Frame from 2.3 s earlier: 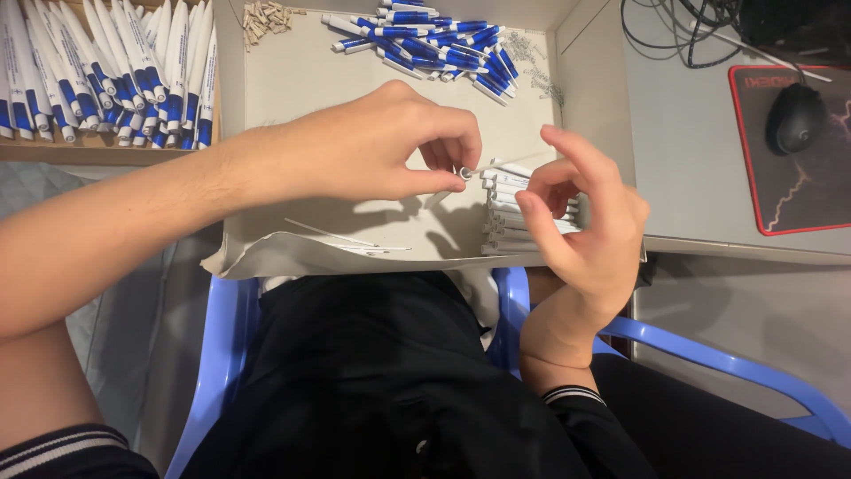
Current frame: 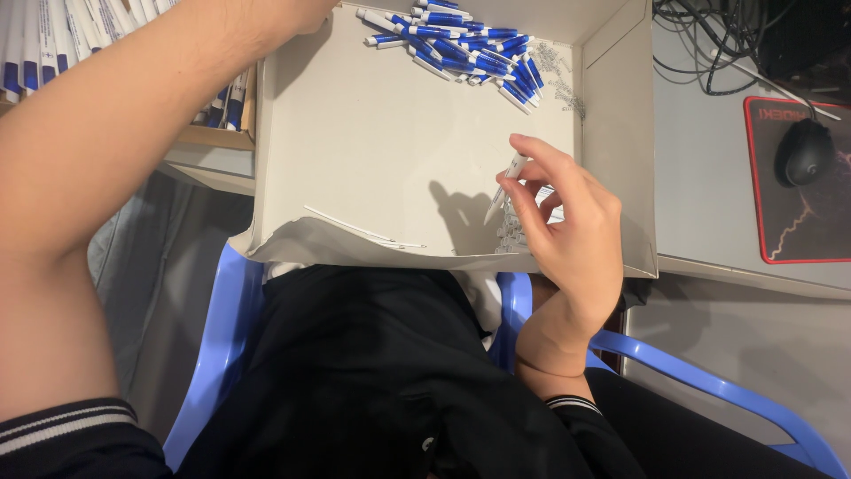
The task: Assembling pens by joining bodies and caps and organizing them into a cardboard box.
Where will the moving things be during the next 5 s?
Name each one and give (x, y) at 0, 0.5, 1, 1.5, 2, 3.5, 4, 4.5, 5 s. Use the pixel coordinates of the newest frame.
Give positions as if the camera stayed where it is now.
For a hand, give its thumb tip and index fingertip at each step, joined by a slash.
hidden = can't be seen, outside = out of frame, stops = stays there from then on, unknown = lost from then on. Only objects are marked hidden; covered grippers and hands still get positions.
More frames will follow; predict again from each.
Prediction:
small beige pen plunger: hidden hidden (486, 64) (522, 133) (519, 158) (512, 169) (512, 168) (509, 166) (490, 162)
blue and white pen cap: hidden hidden hidden hidden hidden hidden hidden (389, 52) (454, 154)
right hand: (511, 177)/(515, 148) (510, 176)/(519, 137) (507, 176)/(512, 141) (507, 180)/(513, 161) (498, 183)/(513, 168) (497, 182)/(509, 178) (497, 181)/(508, 175) (498, 180)/(504, 176) (509, 176)/(491, 162)

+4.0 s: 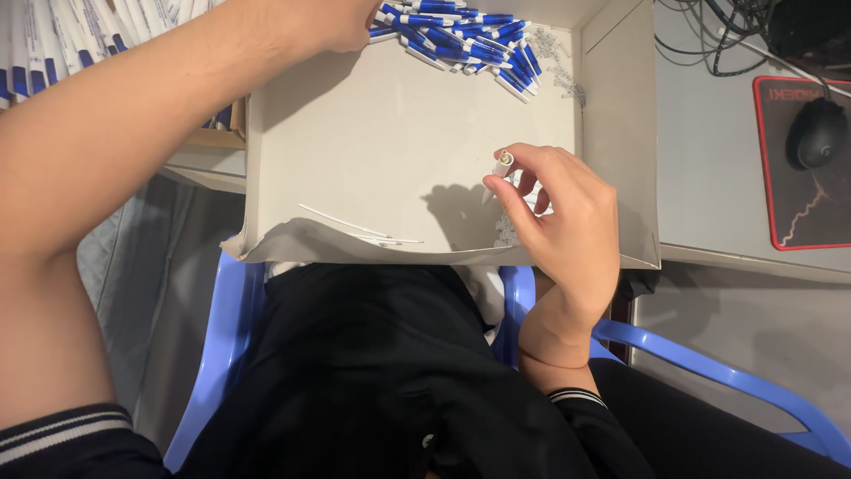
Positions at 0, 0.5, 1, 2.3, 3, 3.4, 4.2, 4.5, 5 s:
white pen barrel: (500, 172) (499, 170) (496, 163) (489, 190) (497, 197) (491, 203) (473, 174) stops
small beige pen plunger: (507, 158) (503, 156) (484, 153) hidden hidden hidden hidden hidden hidden
blue and white pen cap: hidden (379, 42) (445, 146) (445, 182) (444, 187) (447, 196) (423, 180) (414, 174) (413, 177)
right hand: (492, 171)/(503, 166) (493, 171)/(498, 167) (504, 166)/(484, 153) (523, 180)/(469, 169) (482, 192)/(481, 185) (477, 201)/(479, 189) (536, 175)/(527, 177) (541, 173)/(530, 177) (545, 175)/(529, 182)

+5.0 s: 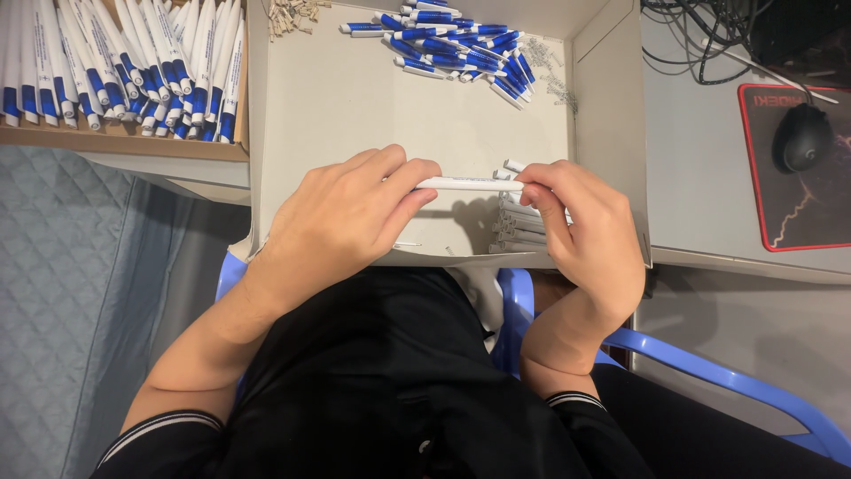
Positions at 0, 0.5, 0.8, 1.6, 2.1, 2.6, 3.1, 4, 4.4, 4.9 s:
left hand: (426, 193)/(426, 178) (427, 193)/(420, 188) (432, 203)/(426, 174) (425, 198)/(428, 182) (421, 192)/(420, 191) (422, 196)/(423, 185) (427, 200)/(427, 192) (431, 205)/(426, 184) (426, 198)/(424, 192) (424, 193)/(417, 200)
right hand: (539, 182)/(524, 189) (528, 182)/(511, 172) (529, 186)/(508, 175) (530, 190)/(514, 192) (520, 192)/(517, 186) (525, 189)/(516, 191) (522, 195)/(510, 196) (517, 193)/(512, 191) (522, 193)/(512, 197) (512, 199)/(513, 192)

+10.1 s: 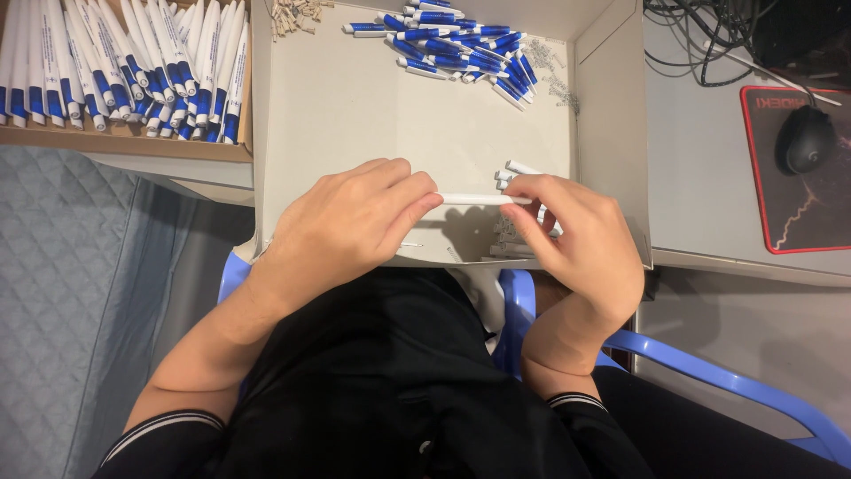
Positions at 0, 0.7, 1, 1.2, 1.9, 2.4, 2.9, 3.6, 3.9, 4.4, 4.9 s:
left hand: (431, 200)/(417, 207) (436, 214)/(427, 201) (431, 202)/(419, 203) (427, 196)/(410, 208) (436, 211)/(423, 196) (429, 198)/(416, 207) (434, 208)/(424, 196) (436, 205)/(424, 193) (431, 199)/(420, 202) (440, 212)/(427, 191) (435, 212)/(429, 182)
right hand: (508, 206)/(512, 197) (522, 199)/(510, 205) (510, 204)/(509, 188) (511, 204)/(512, 194) (522, 198)/(510, 199) (509, 204)/(508, 193) (517, 202)/(518, 212) (513, 204)/(512, 207) (503, 211)/(506, 193) (525, 199)/(513, 202) (525, 195)/(519, 197)

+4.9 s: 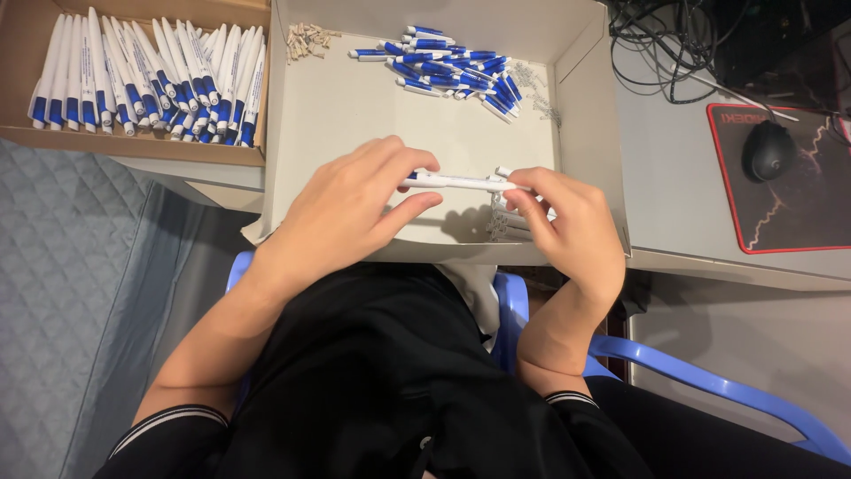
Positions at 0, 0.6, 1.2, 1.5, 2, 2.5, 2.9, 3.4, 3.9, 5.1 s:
white pen barrel: (468, 182) (473, 193) (175, 27) (198, 50) hidden hidden hidden hidden hidden hidden
blue and white pen cap: (410, 177) (412, 189) (149, 68) (168, 79) hidden hidden hidden hidden hidden hidden
left hand: (434, 200)/(429, 175) (417, 192)/(420, 180) (155, 70)/(166, 70) (177, 81)/(169, 72) (226, 61)/(213, 44) (354, 219)/(351, 220) (349, 219)/(345, 229) (343, 217)/(338, 228) (346, 217)/(340, 228) (381, 203)/(370, 202)
right hand: (514, 190)/(509, 192) (537, 190)/(534, 224) (476, 254)/(471, 229) (476, 266)/(470, 253) (504, 278)/(487, 244) (549, 120)/(547, 132) (546, 117)/(547, 125) (548, 124)/(546, 128) (555, 122)/(552, 131) (573, 126)/(553, 134)

